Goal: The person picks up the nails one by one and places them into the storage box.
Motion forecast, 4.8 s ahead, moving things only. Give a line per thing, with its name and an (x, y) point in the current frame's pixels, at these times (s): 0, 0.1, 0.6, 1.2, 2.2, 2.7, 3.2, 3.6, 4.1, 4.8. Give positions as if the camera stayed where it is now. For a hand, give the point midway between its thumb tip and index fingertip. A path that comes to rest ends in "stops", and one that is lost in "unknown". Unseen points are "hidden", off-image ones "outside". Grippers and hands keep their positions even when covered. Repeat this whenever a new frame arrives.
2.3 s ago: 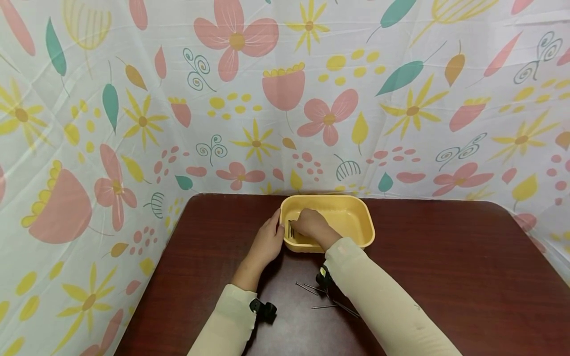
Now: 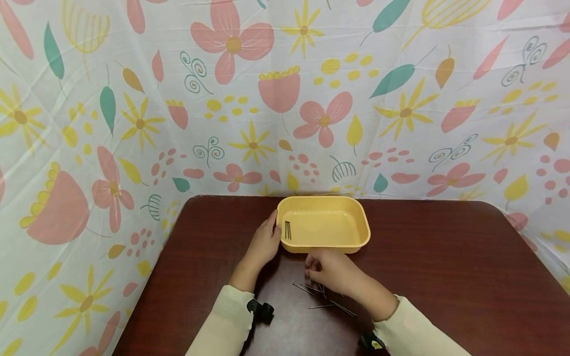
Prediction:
thin metal nail: (310, 289) (310, 289) (310, 289) (309, 287) (313, 282) (314, 260) (317, 247) (316, 234) (316, 217) (304, 216)
right hand: (316, 271) (316, 276) (319, 287) (322, 289) (324, 275) (322, 262) (324, 251) (322, 238) (317, 220) (309, 219)

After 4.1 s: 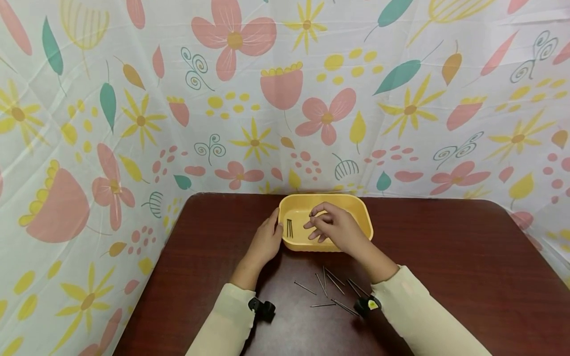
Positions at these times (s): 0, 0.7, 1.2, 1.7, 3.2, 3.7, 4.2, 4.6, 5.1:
thin metal nail: (318, 216) (306, 215) (304, 218) (303, 221) (293, 227) stops
right hand: (319, 219) (311, 218) (315, 222) (319, 226) (306, 228) stops

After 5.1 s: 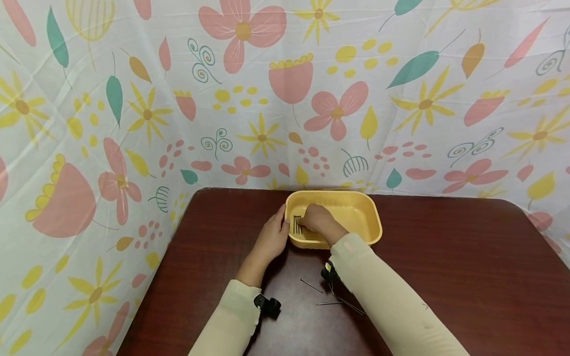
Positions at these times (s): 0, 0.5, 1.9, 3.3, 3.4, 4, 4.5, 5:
right hand: (312, 223) (313, 222) (310, 224) (314, 239) (315, 247) (319, 280) (321, 286) (323, 287)

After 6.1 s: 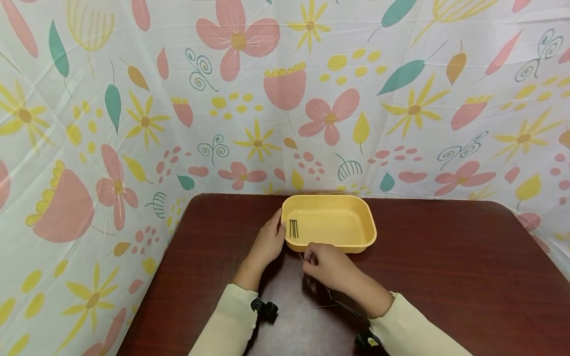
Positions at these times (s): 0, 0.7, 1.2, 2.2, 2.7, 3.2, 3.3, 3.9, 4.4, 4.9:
thin metal nail: (304, 260) (311, 231) (307, 222) (305, 227) (305, 228) (302, 227) stops
right hand: (314, 264) (320, 233) (317, 222) (316, 228) (316, 227) (315, 226) (314, 227) (312, 228) (312, 227) (316, 224)

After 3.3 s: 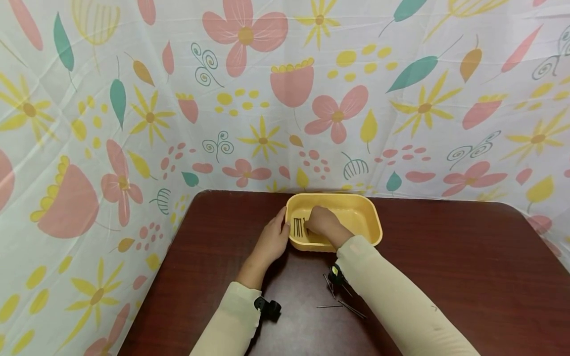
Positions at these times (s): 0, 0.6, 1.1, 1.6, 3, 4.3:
right hand: (319, 226) (316, 227) (316, 226) (321, 224) (326, 267) (334, 306)

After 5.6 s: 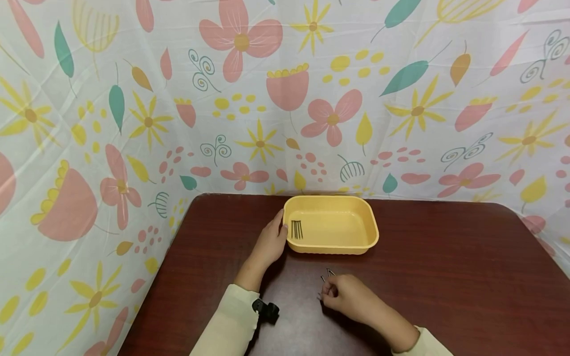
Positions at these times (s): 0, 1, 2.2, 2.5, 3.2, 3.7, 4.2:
thin metal nail: (324, 298) (331, 259) (316, 222) (318, 222) (316, 226) (312, 227) (306, 227)
right hand: (333, 299) (339, 251) (327, 220) (333, 222) (336, 234) (327, 230) (322, 229)

